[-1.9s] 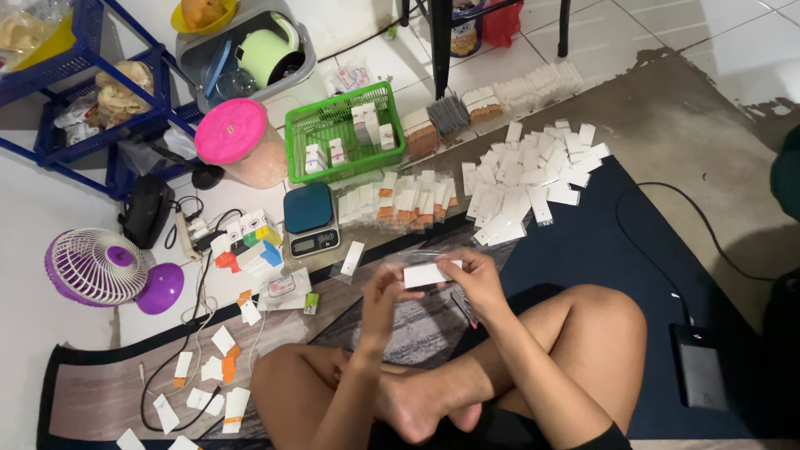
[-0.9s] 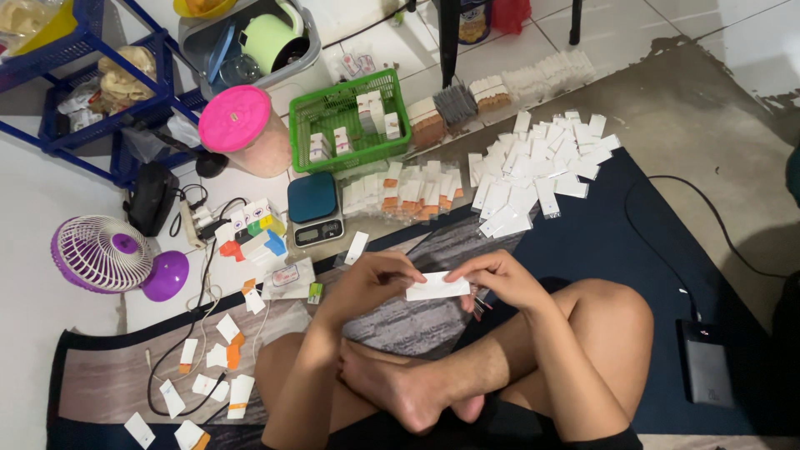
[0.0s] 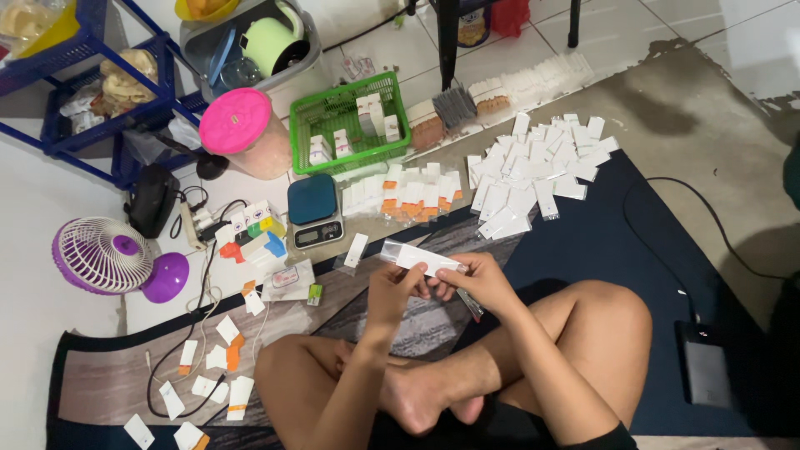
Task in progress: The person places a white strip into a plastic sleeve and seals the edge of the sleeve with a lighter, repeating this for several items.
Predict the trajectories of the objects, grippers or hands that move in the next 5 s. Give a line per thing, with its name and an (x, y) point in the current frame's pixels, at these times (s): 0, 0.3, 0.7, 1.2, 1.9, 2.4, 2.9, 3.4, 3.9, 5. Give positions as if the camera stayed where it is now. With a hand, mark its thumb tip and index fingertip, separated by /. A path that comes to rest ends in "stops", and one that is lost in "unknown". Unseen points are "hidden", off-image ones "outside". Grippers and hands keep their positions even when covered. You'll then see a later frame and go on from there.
white strip in clear plastic sleeve: (422, 260) (425, 255) (426, 254) (442, 284) (441, 297) (428, 290) (424, 289) (418, 283) (427, 292) (441, 305)
small metal and pink stapler: (470, 304) (470, 304) (470, 304) (470, 304) (470, 304) hidden hidden hidden (487, 265) (484, 281)
left hand: (428, 264)/(425, 280) (402, 251)/(400, 257) (403, 249)/(402, 247) (437, 270)/(433, 265) (427, 266)/(427, 268) (434, 278)/(428, 277) (426, 272)/(422, 273) (419, 270)/(416, 270) (438, 284)/(432, 285) (458, 294)/(455, 297)
right hand: (436, 273)/(431, 270) (437, 268)/(434, 266) (437, 268)/(434, 265) (437, 269)/(438, 260) (438, 272)/(440, 264) (437, 270)/(440, 256) (434, 270)/(436, 257) (456, 296)/(463, 296) (516, 228)/(489, 251) (511, 247)/(491, 267)

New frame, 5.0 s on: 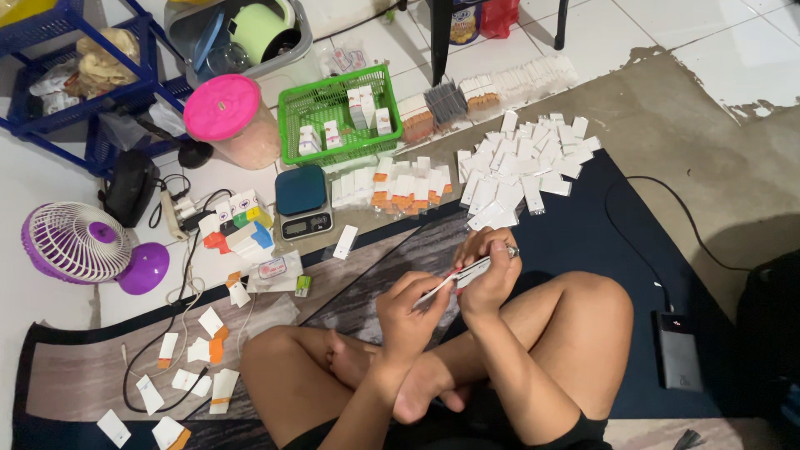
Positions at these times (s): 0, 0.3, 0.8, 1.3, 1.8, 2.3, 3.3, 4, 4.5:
white strip in clear plastic sleeve: (434, 291) (445, 289) (460, 239) (498, 218) stops
white strip in clear plastic sleeve: (345, 243) (345, 243) (345, 243) (361, 228) (356, 238) (398, 234) (439, 241) stops
small metal and pink stapler: (475, 269) (471, 267) (525, 253) (464, 272) (453, 295) (455, 287) stops
left hand: (450, 281)/(447, 284) (448, 298)/(445, 291) (465, 252)/(455, 241) (364, 241)/(360, 235) (362, 254)/(355, 250) (426, 238)/(420, 239) (406, 248)/(405, 247) (412, 253)/(413, 256) (415, 257)/(411, 251)
right hand: (501, 236)/(482, 255) (496, 230)/(479, 244) (548, 231)/(534, 239) (456, 262)/(458, 257) (449, 280)/(448, 268) (422, 255)/(423, 240) (443, 247)/(443, 243) stops

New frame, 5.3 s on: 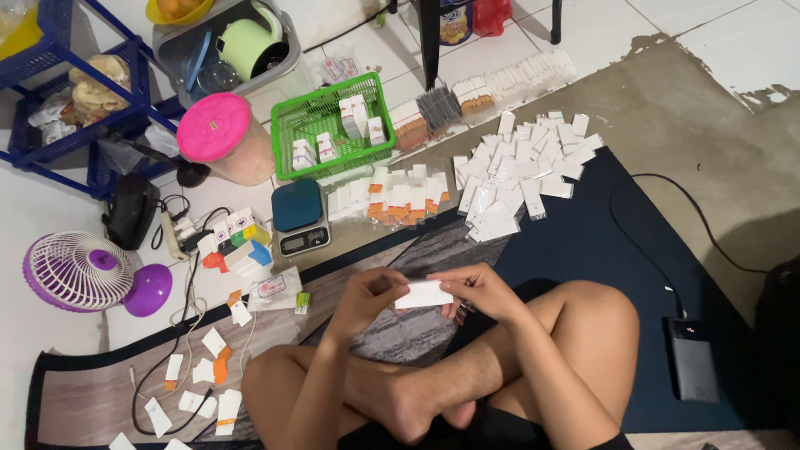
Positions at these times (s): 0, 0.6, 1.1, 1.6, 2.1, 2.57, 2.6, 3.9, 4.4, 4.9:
white strip in clear plastic sleeve: (424, 294) (424, 294) (422, 270) (414, 264) (413, 266) (428, 304) (429, 304) (413, 296) (420, 293) (421, 311)
small metal and pink stapler: (458, 309) (458, 309) (458, 309) (458, 309) (458, 309) (458, 309) (458, 309) (458, 309) (450, 284) (460, 289)
left hand: (412, 289)/(409, 281) (416, 293)/(416, 283) (412, 269)/(410, 288) (393, 262)/(398, 270) (399, 257)/(401, 255) (423, 278)/(423, 273) (423, 277)/(423, 272) (412, 277)/(408, 276) (418, 281)/(414, 278) (437, 304)/(434, 304)
right hand: (441, 288)/(427, 277) (441, 291)/(435, 283) (433, 278)/(429, 281) (426, 275)/(422, 280) (423, 284)/(424, 251) (429, 278)/(429, 269) (430, 278)/(430, 268) (431, 263)/(431, 253) (442, 261)/(448, 261) (483, 255)/(463, 278)

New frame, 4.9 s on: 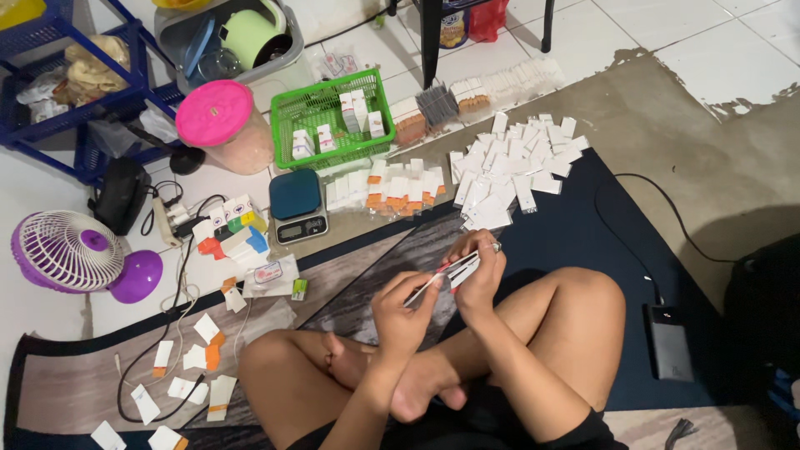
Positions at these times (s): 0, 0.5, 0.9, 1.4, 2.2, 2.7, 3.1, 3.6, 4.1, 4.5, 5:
white strip in clear plastic sleeve: (422, 289) (435, 289) (433, 302) (453, 227) (499, 238) stops
white strip in clear plastic sleeve: hidden hidden hidden hidden hidden (359, 173) (355, 170) (391, 235) (392, 261) (410, 261) (419, 252)
small metal and pink stapler: (461, 266) (461, 267) (451, 269) (459, 278) (435, 279) (432, 279) (417, 280) (427, 318) stops
left hand: (440, 279)/(437, 279) (444, 281)/(443, 281) (434, 308)/(436, 295) (456, 225)/(453, 211) (369, 184)/(370, 183) (369, 181)/(367, 176) (366, 182)/(366, 180) (405, 228)/(401, 226) (370, 254)/(371, 263) (387, 257)/(373, 259) (391, 249)/(379, 252)
right hand: (484, 234)/(464, 257) (482, 234)/(463, 260) (467, 242)/(453, 261) (474, 258)/(464, 267) (442, 258)/(436, 262) (435, 256)/(429, 262) (413, 289)/(416, 273) (426, 248)/(425, 220) (425, 282)/(410, 244) (436, 277)/(430, 262) (436, 261)/(431, 252)

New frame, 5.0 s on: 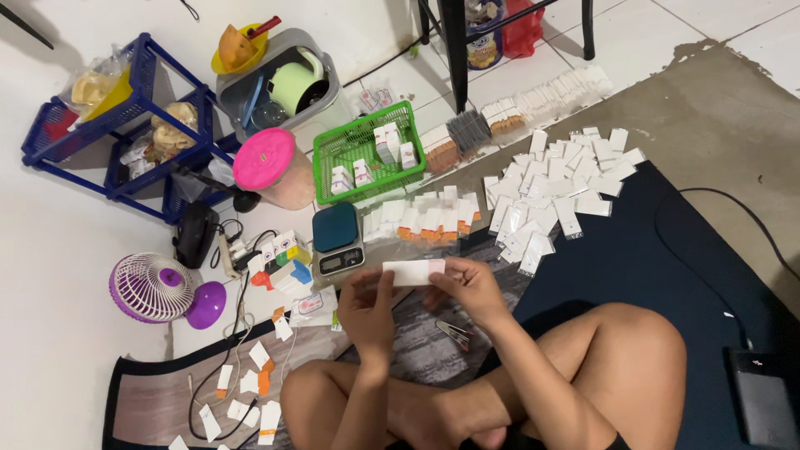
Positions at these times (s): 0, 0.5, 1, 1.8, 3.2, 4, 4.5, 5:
white strip in clear plastic sleeve: (414, 271) (424, 268) (428, 273) (435, 277) (433, 275) (426, 279) (427, 282) (432, 286)
left hand: (388, 269)/(379, 272) (391, 273)/(389, 271) (401, 276)/(401, 274) (411, 285)/(412, 282) (401, 285)/(405, 279) (420, 283)/(416, 274) (417, 275)/(413, 269) (408, 285)/(410, 276)
right hand: (430, 279)/(426, 271) (434, 272)/(431, 265) (440, 266)/(439, 258) (436, 269)/(435, 260) (440, 269)/(441, 260) (433, 275)/(431, 267) (445, 267)/(438, 261) (456, 278)/(441, 268)

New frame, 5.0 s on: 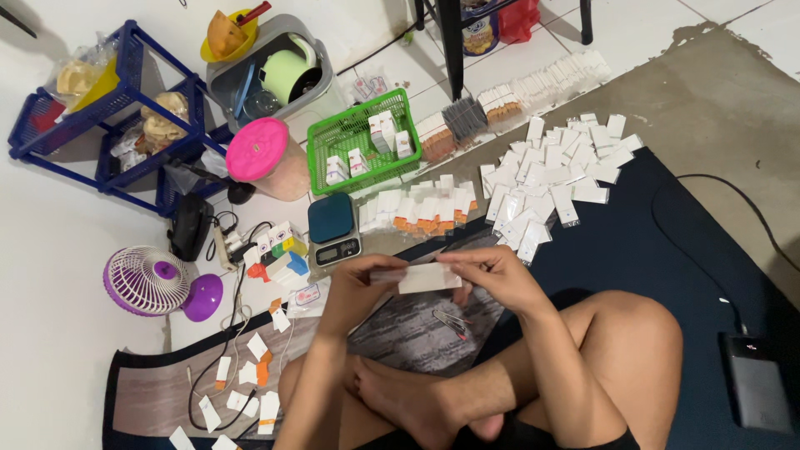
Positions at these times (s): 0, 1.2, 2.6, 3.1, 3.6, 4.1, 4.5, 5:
white strip in clear plastic sleeve: (429, 278) (412, 263) (435, 295) (434, 301) (427, 288) (417, 282) (427, 279) (450, 295)
small metal and pink stapler: (450, 323) (450, 323) (450, 323) (450, 323) (450, 323) (450, 323) (447, 312) (509, 257)
left hand: (404, 277)/(405, 268) (418, 264)/(417, 276) (430, 274)/(425, 268) (421, 276)/(427, 279) (430, 277)/(428, 274) (415, 271)/(414, 269) (425, 270)/(424, 268) (462, 282)/(463, 281)
right hand: (452, 269)/(437, 259) (429, 273)/(424, 264) (432, 273)/(433, 263) (432, 279)/(434, 267) (437, 270)/(444, 255) (432, 248)/(426, 252) (436, 297)/(440, 297) (544, 224)/(532, 214)

